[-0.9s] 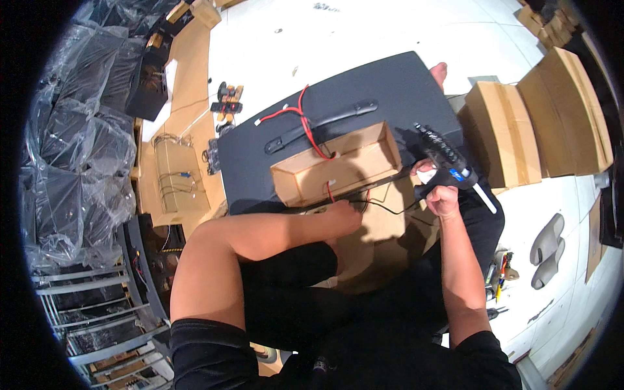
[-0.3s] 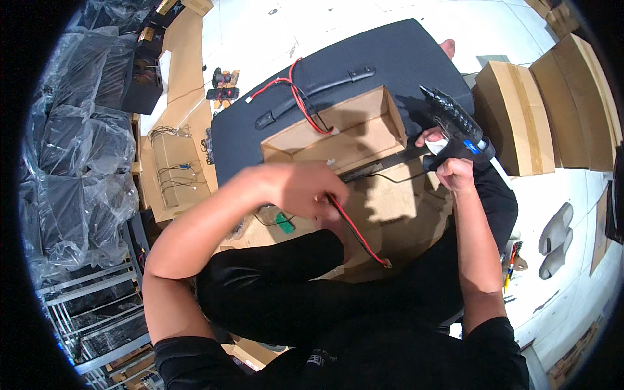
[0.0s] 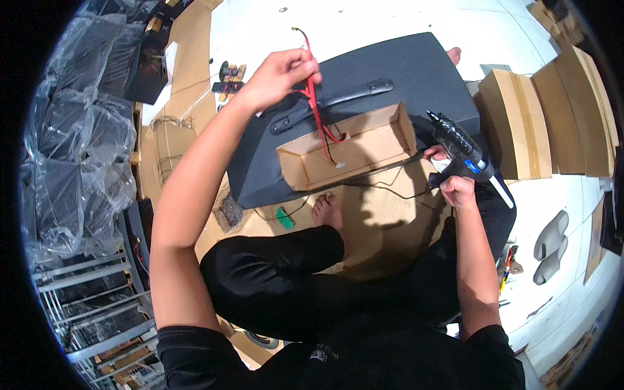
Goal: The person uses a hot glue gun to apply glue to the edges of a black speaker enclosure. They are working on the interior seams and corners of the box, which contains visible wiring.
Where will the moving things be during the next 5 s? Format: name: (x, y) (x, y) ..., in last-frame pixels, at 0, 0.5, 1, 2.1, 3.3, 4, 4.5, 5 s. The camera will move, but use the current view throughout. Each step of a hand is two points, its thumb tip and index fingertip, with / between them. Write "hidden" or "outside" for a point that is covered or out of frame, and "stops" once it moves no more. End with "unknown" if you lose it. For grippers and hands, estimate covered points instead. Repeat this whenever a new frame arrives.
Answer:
black hot glue gun: (460, 149) (406, 221) (384, 217) (349, 213) (333, 208) stops
red and black wire lead: (315, 105) (357, 107) (345, 136) (343, 141) stops
left hand: (320, 69)/(319, 75) (352, 69)/(342, 58) (322, 139)/(332, 121) (291, 108)/(295, 78) (264, 166)/(262, 153) stops
right hand: (449, 192)/(437, 157) (396, 258)/(392, 229) (379, 252)/(373, 228) (349, 247)/(339, 225) (339, 240)/(335, 214) (341, 241)/(339, 206) (341, 240)/(342, 196) (344, 243)/(338, 218)

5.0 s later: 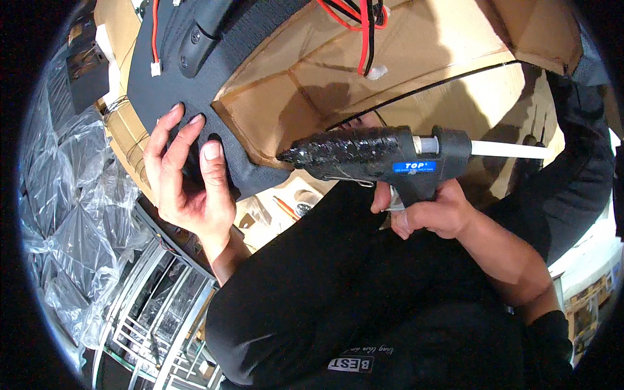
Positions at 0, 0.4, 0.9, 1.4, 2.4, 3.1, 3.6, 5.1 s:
black hot glue gun: (380, 157) (376, 155) (380, 160) (382, 162) (383, 158) (379, 156) (369, 145) (340, 121)
right hand: (402, 223)/(384, 171) (400, 221)/(384, 147) (401, 224)/(379, 187) (400, 222)/(382, 130) (403, 221)/(386, 177) (400, 220)/(382, 171) (387, 214)/(363, 167) (359, 199)/(340, 160)

